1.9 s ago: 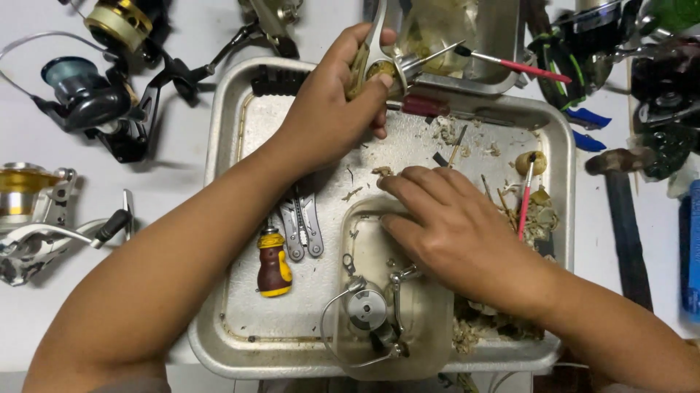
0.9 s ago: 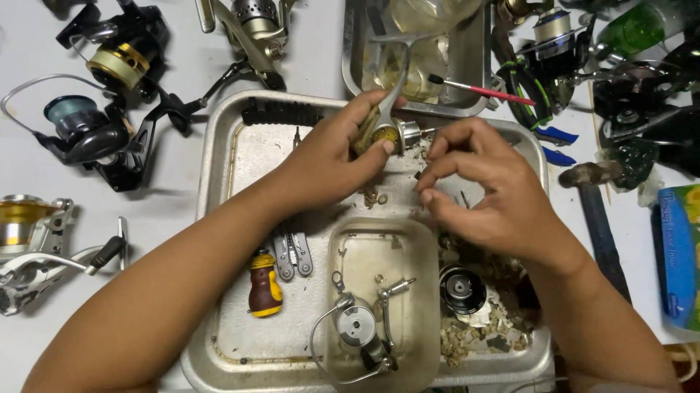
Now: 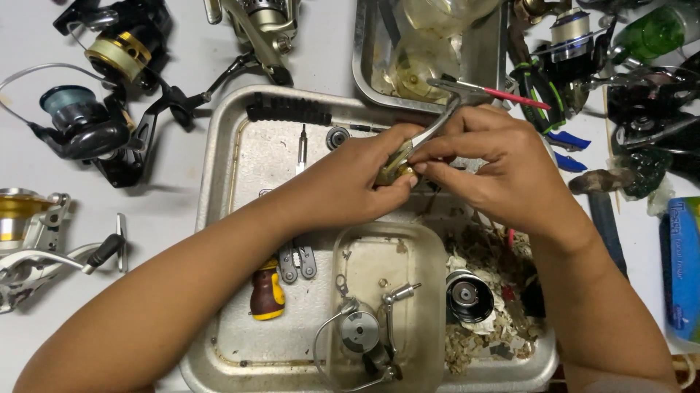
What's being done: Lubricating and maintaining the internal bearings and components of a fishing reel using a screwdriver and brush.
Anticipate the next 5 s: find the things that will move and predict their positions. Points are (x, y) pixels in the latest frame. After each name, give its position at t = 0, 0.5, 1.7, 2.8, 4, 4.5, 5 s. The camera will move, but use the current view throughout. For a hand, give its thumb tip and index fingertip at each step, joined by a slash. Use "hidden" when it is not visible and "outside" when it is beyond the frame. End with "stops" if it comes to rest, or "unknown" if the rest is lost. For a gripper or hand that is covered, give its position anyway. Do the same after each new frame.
silver fishing reel body: (405, 160) (406, 163) (408, 158) (393, 135) (390, 134) (388, 129) (408, 156)
long screwdriver with red and clear handle: hidden hidden hidden (502, 276) (583, 222) (574, 207) (648, 183)
left hand: (412, 184)/(428, 149) (414, 186)/(433, 151) (418, 178)/(438, 139) (402, 150)/(415, 113) (403, 150)/(401, 97) (393, 157)/(399, 105) (419, 175)/(425, 129)
right hand: (416, 164)/(412, 158) (423, 170)/(417, 161) (440, 148)/(436, 139) (518, 326)/(519, 291) (640, 195)/(618, 186) (626, 187)/(607, 173) outside/(689, 157)

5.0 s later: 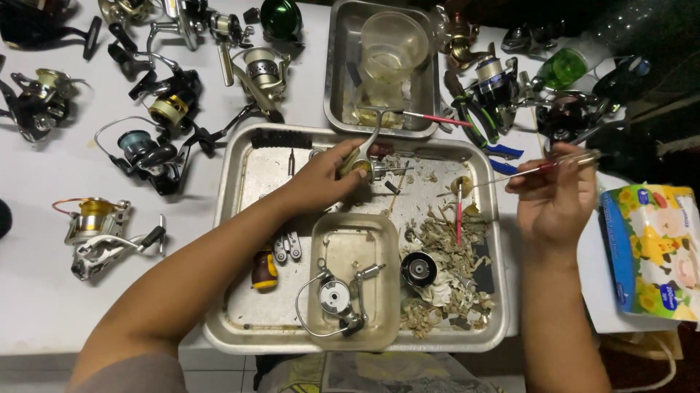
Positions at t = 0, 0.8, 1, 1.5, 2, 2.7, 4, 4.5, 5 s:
silver fishing reel body: (360, 163) (371, 160) (369, 159) (369, 161) (358, 146) (356, 144) (362, 151) stops
long screwdriver with red and clear handle: (534, 170) (481, 124) (472, 132) (466, 135) (509, 124) (540, 159) (459, 132) (456, 135) (454, 136)
left hand: (366, 174)/(373, 144) (379, 169)/(387, 146) (375, 166)/(387, 143) (375, 169)/(384, 144) (363, 154)/(374, 133) (360, 149)/(369, 126) (367, 156)/(378, 131) stops
right hand: (571, 158)/(559, 150) (513, 127)/(523, 100) (507, 135)/(515, 109) (502, 136)/(509, 112) (536, 124)/(551, 118) (569, 143)/(577, 143) (494, 134)/(503, 120) (488, 135)/(495, 121) (485, 137)/(495, 124)

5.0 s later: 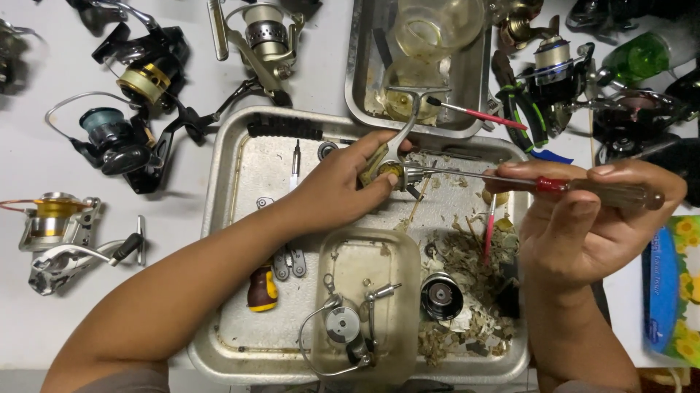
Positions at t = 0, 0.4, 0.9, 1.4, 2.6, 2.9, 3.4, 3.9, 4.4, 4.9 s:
long screwdriver with red and clear handle: (532, 183) (523, 194) (504, 215) (449, 195) (442, 184) (442, 190) (445, 192) (440, 183) (447, 191) (438, 185)
left hand: (396, 178)/(405, 135) (395, 180)/(404, 136) (396, 180)/(405, 139) (397, 181)/(409, 143) (398, 182)/(404, 144) (396, 181)/(409, 152) (396, 179)/(407, 148) (393, 179)/(402, 143) stops
right hand: (584, 200)/(597, 177) (569, 216)/(594, 193) (532, 241)/(547, 218) (456, 222)/(468, 194) (487, 187)/(478, 174) (507, 187)/(482, 183) (442, 214)/(476, 200) (484, 200)/(489, 188) (436, 210)/(466, 196) (474, 210)/(485, 181)

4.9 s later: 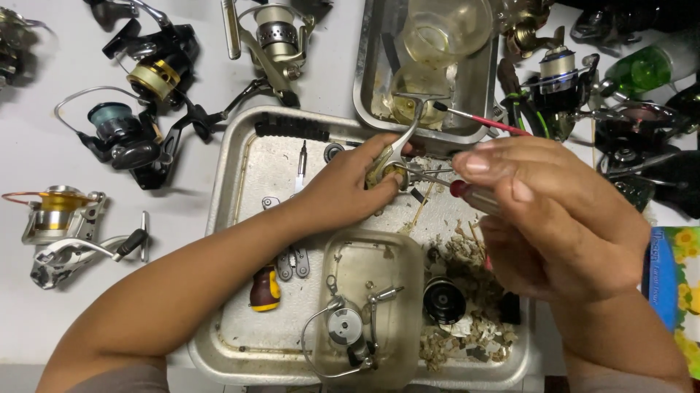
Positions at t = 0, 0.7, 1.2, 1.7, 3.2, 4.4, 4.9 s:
silver fishing reel body: (393, 167) (392, 165) (391, 164) (384, 148) stops
long screwdriver with red and clear handle: (456, 188) (451, 185) (457, 179) (478, 265) (445, 251) stops
left hand: (403, 180)/(412, 145) (401, 178)/(409, 141) (397, 176)/(411, 143) (393, 159)/(402, 128) (392, 158)/(395, 122) (393, 158)/(395, 121) (392, 158)/(400, 126)
right hand: (490, 214)/(505, 186) (463, 198)/(486, 189) (475, 192)/(510, 186) (507, 282)/(548, 263) (457, 261)/(482, 243) (460, 258)/(482, 238) (466, 261)/(492, 236)

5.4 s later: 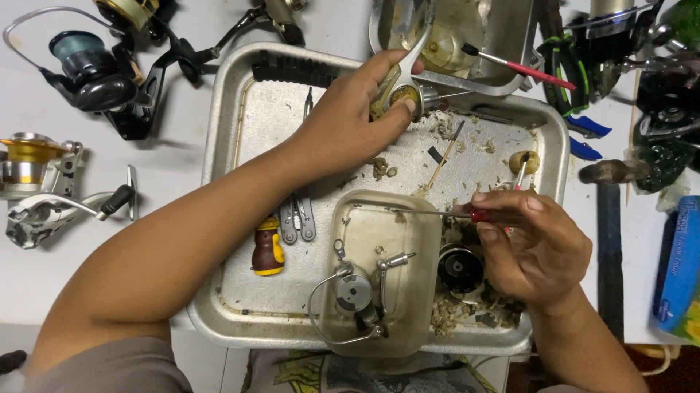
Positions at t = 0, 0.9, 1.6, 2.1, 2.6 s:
silver fishing reel body: (402, 92) (403, 92) (399, 87) (393, 81) (384, 67)
long screwdriver with red and clear handle: (466, 215) (466, 212) (429, 263) (418, 264) (418, 264)
left hand: (416, 106)/(425, 64) (413, 105)/(427, 70) (410, 101)/(424, 67) (400, 92)/(416, 61) (390, 74)/(402, 45)
right hand: (489, 226)/(528, 199) (493, 222)/(540, 191) (453, 286)/(463, 287) (395, 225)/(381, 208) (380, 206)/(376, 209)

